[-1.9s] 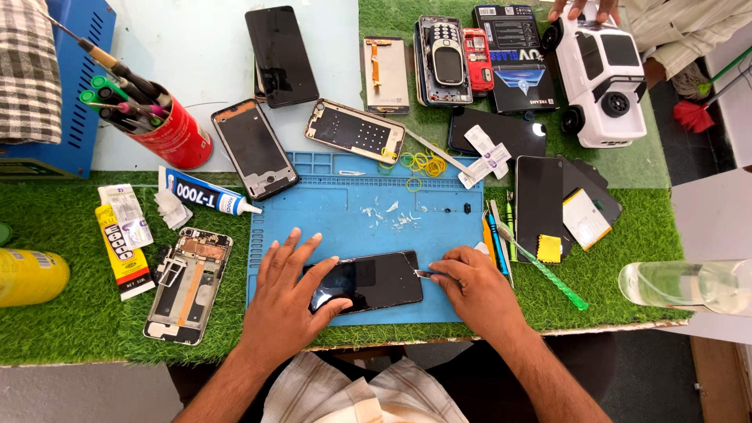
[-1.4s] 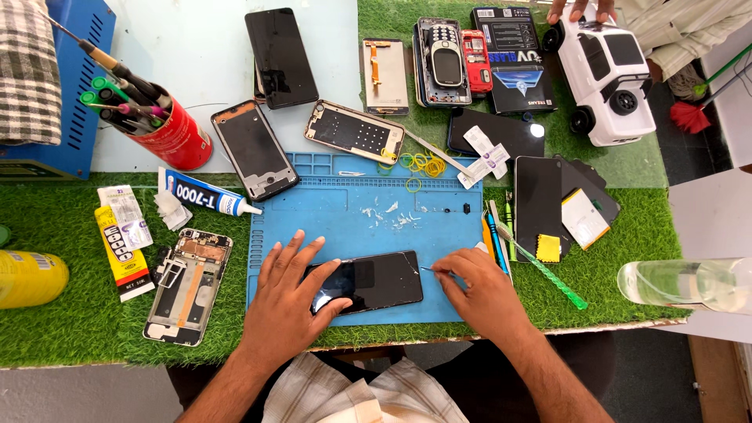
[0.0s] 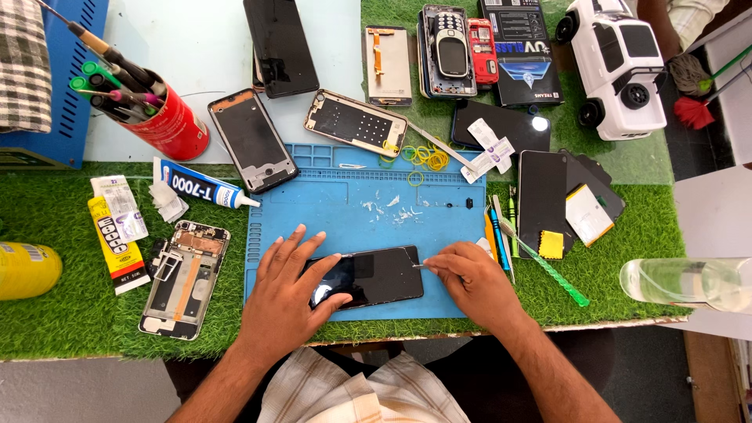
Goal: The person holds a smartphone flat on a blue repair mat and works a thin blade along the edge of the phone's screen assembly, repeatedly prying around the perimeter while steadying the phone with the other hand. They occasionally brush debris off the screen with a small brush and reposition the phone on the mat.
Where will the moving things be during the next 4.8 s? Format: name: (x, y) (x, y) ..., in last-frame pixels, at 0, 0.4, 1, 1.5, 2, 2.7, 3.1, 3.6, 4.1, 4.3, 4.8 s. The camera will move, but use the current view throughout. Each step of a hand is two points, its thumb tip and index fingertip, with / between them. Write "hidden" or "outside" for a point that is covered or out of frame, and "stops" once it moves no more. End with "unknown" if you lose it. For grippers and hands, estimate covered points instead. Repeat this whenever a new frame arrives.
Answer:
thin metal blade: (421, 266) (420, 265) (428, 273) (419, 271) (419, 260) (418, 269) (432, 256) (425, 242) (422, 253) (423, 244) (426, 237)
right hand: (436, 270)/(429, 262) (434, 270)/(426, 262) (435, 285)/(431, 274) (437, 298)/(423, 271) (433, 272)/(426, 261) (430, 282)/(423, 269) (438, 267)/(433, 257) (434, 254)/(430, 242) (436, 262)/(430, 251) (437, 254)/(432, 243) (434, 248)/(432, 239)

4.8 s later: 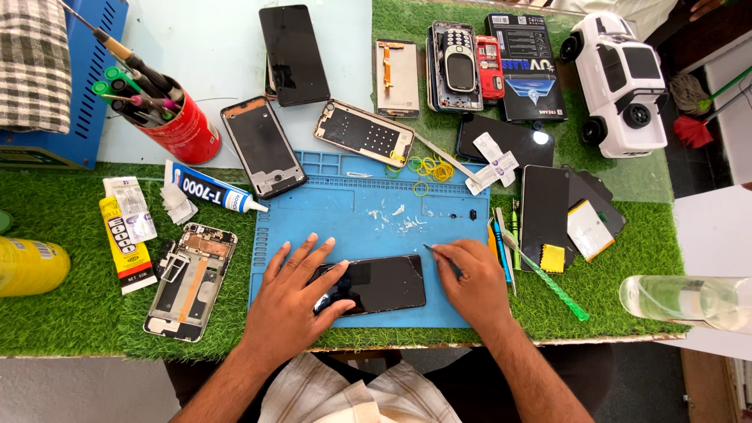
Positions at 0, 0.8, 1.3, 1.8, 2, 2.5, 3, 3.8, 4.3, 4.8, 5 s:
thin metal blade: (429, 247) (413, 252) (418, 249) (424, 250) (422, 251) (424, 262) (426, 277) (429, 278) stops
left hand: (351, 307)/(344, 267) (410, 255)/(409, 251) (398, 242)/(390, 241) (388, 221)/(381, 217) (382, 224)/(372, 224) (332, 278)/(345, 257) (350, 313)/(338, 265) (359, 335)/(342, 268) stops
right hand: (437, 258)/(435, 249) (420, 260)/(419, 252) (428, 260)/(427, 253) (433, 260)/(432, 251) (430, 260)/(430, 252) (433, 269)/(434, 263) (438, 286)/(436, 278) (439, 284)/(435, 279) (444, 279)/(438, 279) (440, 281)/(440, 292) (443, 282)/(441, 287)

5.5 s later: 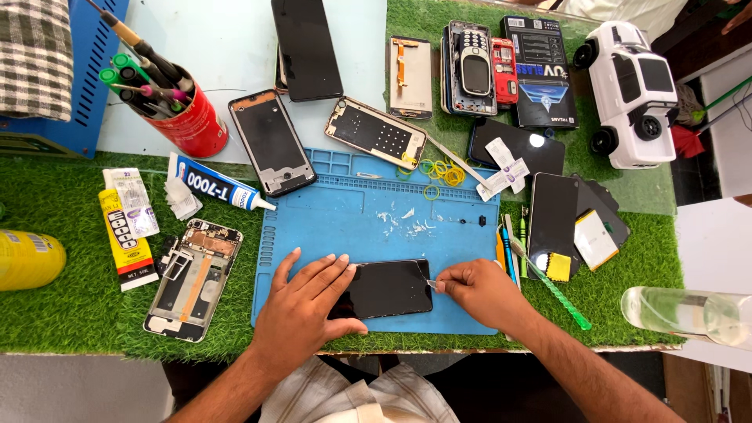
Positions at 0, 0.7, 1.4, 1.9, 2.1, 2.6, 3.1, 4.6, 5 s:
thin metal blade: (431, 283) (431, 285) (434, 279) (412, 301) (422, 250) (424, 280) stops
right hand: (440, 286)/(439, 290) (440, 287)/(435, 298) (442, 281)/(439, 292) (419, 305)/(422, 299) (429, 261)/(432, 256) (435, 284)/(438, 281) (439, 282)/(442, 283) (431, 276)/(438, 288) (438, 277)/(444, 286)

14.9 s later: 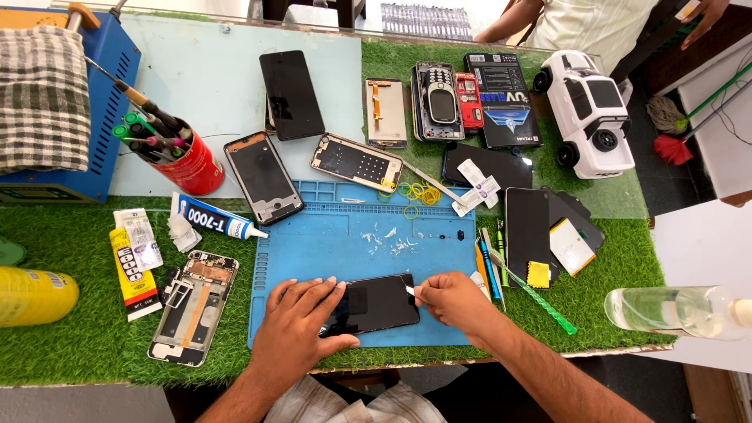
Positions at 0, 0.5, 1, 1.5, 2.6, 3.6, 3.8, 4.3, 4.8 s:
thin metal blade: (410, 290) (411, 289) (407, 291) (413, 292) (409, 288) (411, 285) (412, 285) (417, 266) (412, 270)
right hand: (416, 288)/(421, 306) (418, 288)/(426, 299) (413, 290)/(417, 308) (420, 291)/(423, 306) (416, 296)/(424, 295) (417, 295)/(424, 292) (418, 295)/(423, 290) (423, 276)/(430, 275) (429, 286)/(420, 269)

